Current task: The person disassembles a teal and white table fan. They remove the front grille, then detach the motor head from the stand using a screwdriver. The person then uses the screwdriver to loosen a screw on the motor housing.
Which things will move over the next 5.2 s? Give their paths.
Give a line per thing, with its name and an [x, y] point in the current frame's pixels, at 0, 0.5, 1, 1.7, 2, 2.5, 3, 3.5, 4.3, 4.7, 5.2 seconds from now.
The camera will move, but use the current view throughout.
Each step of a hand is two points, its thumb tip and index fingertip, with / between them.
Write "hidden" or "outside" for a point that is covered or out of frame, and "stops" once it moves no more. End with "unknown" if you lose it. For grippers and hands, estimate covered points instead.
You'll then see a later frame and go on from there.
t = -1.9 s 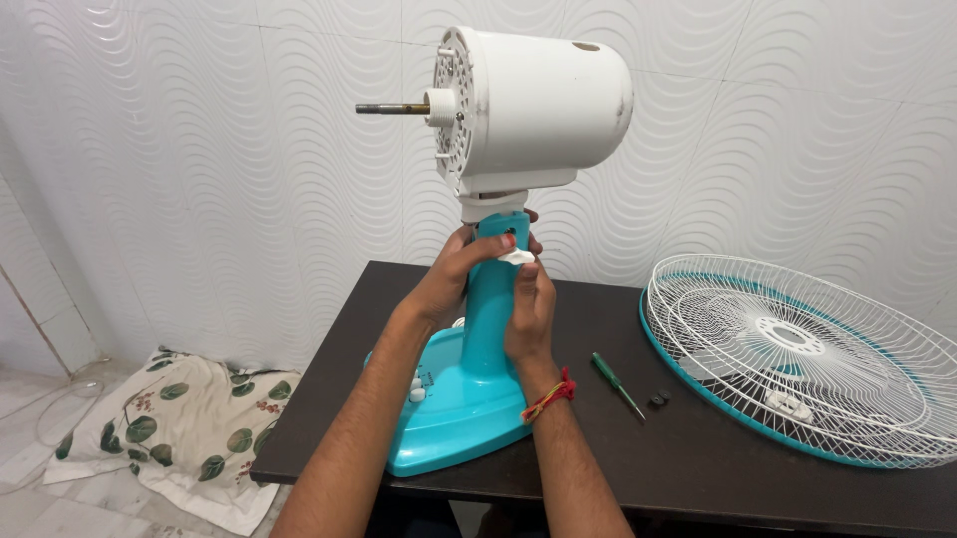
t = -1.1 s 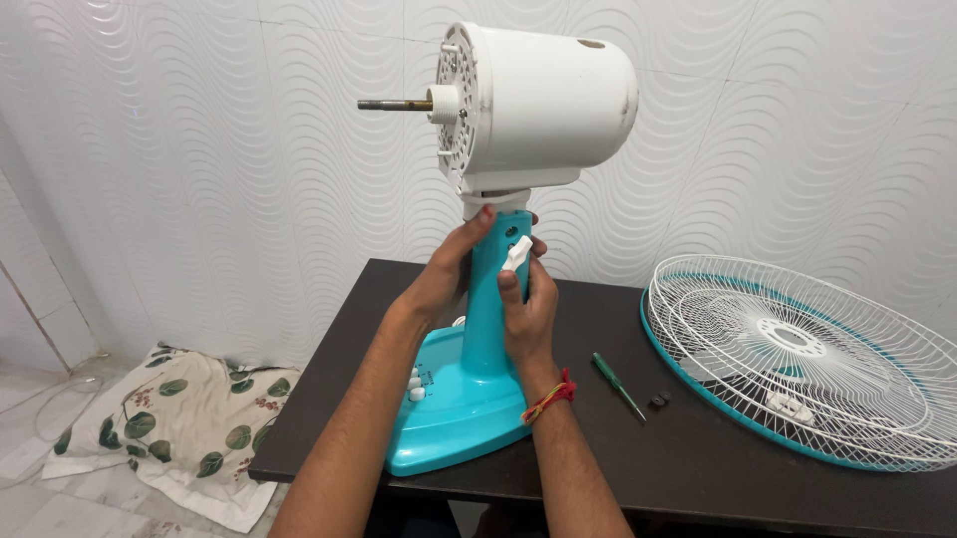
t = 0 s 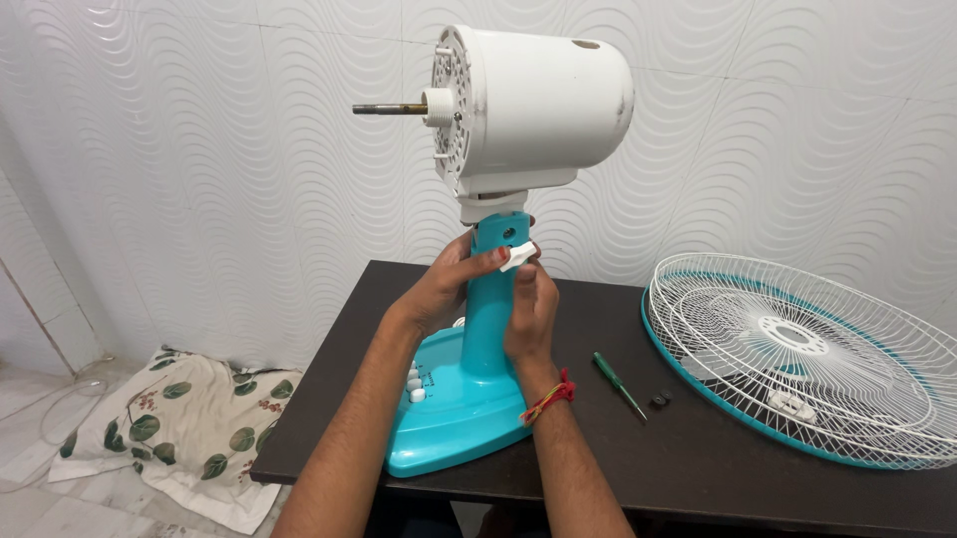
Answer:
left hand: [502, 257]/[517, 229] [501, 237]/[531, 240] [510, 238]/[523, 239] [502, 255]/[512, 235] [522, 224]/[527, 242] [504, 248]/[512, 247] [498, 248]/[526, 252] [504, 233]/[524, 252] [497, 223]/[527, 252] [503, 242]/[513, 245] [511, 282]/[523, 249]
right hand: [530, 270]/[498, 273] [511, 278]/[495, 278] [534, 271]/[497, 264] [516, 279]/[500, 270] [515, 272]/[501, 267] [532, 265]/[503, 279] [515, 275]/[501, 290] [536, 274]/[498, 288] [510, 275]/[499, 286] [534, 271]/[500, 284] [523, 278]/[499, 283]

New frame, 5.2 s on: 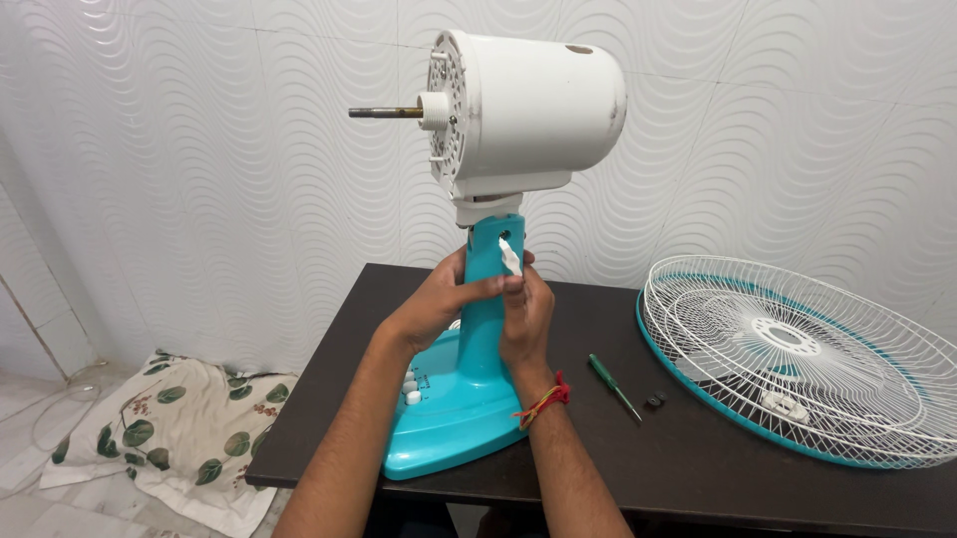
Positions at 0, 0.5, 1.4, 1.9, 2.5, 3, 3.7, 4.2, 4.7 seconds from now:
left hand: [506, 285]/[518, 252] [481, 240]/[512, 253] [501, 267]/[514, 253] [484, 232]/[519, 259] [489, 247]/[506, 248] [498, 269]/[506, 248] [499, 238]/[517, 256] [489, 248]/[499, 246] [501, 266]/[499, 249]
right hand: [518, 282]/[495, 286] [523, 280]/[505, 304] [531, 275]/[500, 295] [521, 282]/[496, 297] [537, 279]/[496, 293] [529, 282]/[495, 285] [529, 280]/[494, 298] [544, 264]/[495, 277] [535, 249]/[495, 288]

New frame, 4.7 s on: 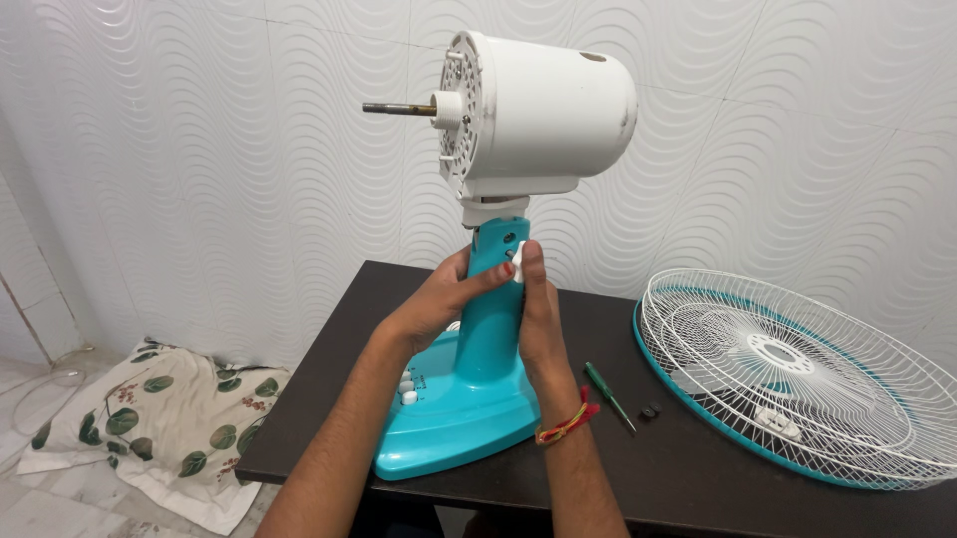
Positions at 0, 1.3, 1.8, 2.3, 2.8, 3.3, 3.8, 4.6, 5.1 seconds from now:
small white wing knob: [519, 262] [516, 259] [513, 260] [509, 259] [504, 260] [510, 250] [501, 251] [606, 264] [742, 289]
left hand: [505, 270]/[501, 253] [499, 241]/[514, 222] [521, 206]/[536, 193] [525, 206]/[528, 185] [526, 202]/[530, 195] [520, 203]/[527, 196] [520, 199]/[527, 194] [525, 200]/[532, 198] [527, 200]/[533, 200]
right hand: [539, 255]/[496, 292] [500, 270]/[521, 263] [507, 269]/[519, 245] [499, 264]/[512, 248] [489, 264]/[509, 248] [493, 254]/[508, 240] [486, 259]/[494, 246] [594, 279]/[602, 258] [731, 304]/[741, 281]

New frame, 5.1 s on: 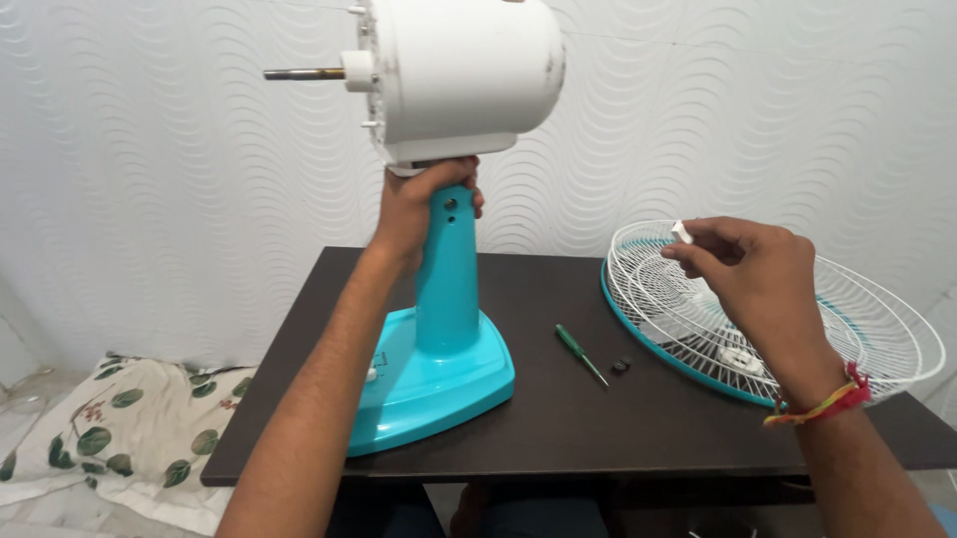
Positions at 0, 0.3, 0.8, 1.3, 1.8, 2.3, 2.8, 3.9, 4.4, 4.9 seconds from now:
teal and white table fan: [447, 200] [443, 199] [436, 193] [426, 192] [427, 191] [426, 196] [428, 196] [430, 202] [436, 207] [442, 207]
small white wing knob: [682, 233] [727, 246] [771, 268] [772, 299] [768, 303] [763, 319] stops
green-handled screwdriver: [580, 353] [580, 353] [580, 353] [580, 353] [580, 353] [580, 353] [580, 353] [564, 340] [561, 341] [548, 316]
left hand: [463, 166]/[471, 165] [460, 162]/[466, 161] [445, 159]/[454, 157] [433, 159]/[440, 157] [436, 159]/[443, 154] [434, 162]/[439, 159] [438, 162]/[445, 160] [443, 167]/[450, 164] [445, 171]/[452, 169] [451, 174]/[459, 173]
right hand: [675, 249]/[683, 226] [708, 263]/[724, 244] [753, 281]/[762, 264] [750, 313]/[753, 297] [748, 314]/[753, 301] [760, 295]/[757, 293] [731, 265]/[734, 259] [564, 357]/[570, 336] [562, 355]/[568, 342] [557, 329]/[555, 289]

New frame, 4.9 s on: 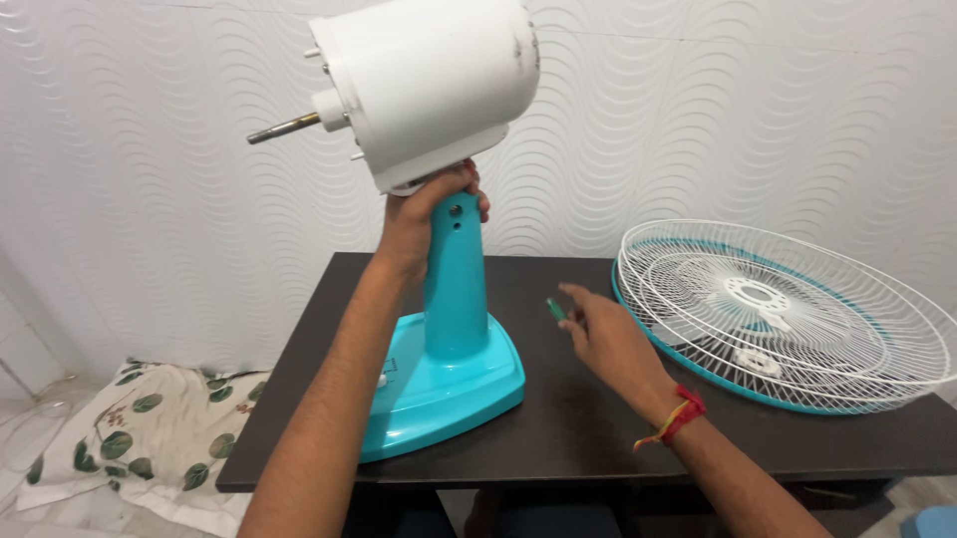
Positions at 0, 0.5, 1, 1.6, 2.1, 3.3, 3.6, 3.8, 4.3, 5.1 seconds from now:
green-handled screwdriver: [558, 311] [547, 166] [493, 73] [494, 69] [497, 77] [537, 114] [499, 169] [494, 178] [499, 203] [490, 222]
left hand: [460, 176]/[468, 174] [465, 175]/[470, 172] [470, 174]/[474, 174] [472, 184]/[479, 163] [446, 186]/[463, 147] [454, 181]/[463, 160] [448, 177]/[455, 153] [450, 178]/[457, 152] [453, 179]/[460, 155] [467, 178]/[475, 154]
right hand: [567, 323]/[564, 284] [523, 155]/[532, 147] [436, 72]/outside [436, 74]/outside [439, 82]/outside [528, 27]/[516, 29] [518, 137]/[520, 120] [523, 168]/[531, 139] [523, 223]/[539, 188] [515, 250]/[518, 214]

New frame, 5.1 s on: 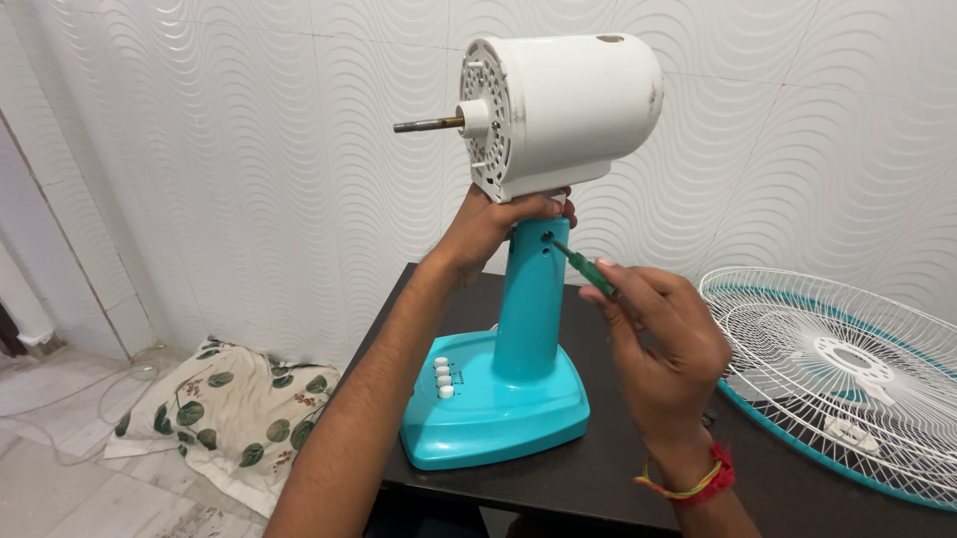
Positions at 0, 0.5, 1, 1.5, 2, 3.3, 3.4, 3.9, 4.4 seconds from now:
green-handled screwdriver: [582, 265] [577, 268] [570, 262] [577, 266] [569, 257] [573, 275] [574, 277] [586, 271] [602, 278]
right hand: [596, 291]/[605, 257] [592, 292]/[600, 266] [590, 285]/[593, 265] [582, 287]/[604, 266] [585, 291]/[568, 265] [576, 293]/[584, 274] [577, 294]/[588, 274] [586, 288]/[607, 266] [605, 284]/[628, 268]

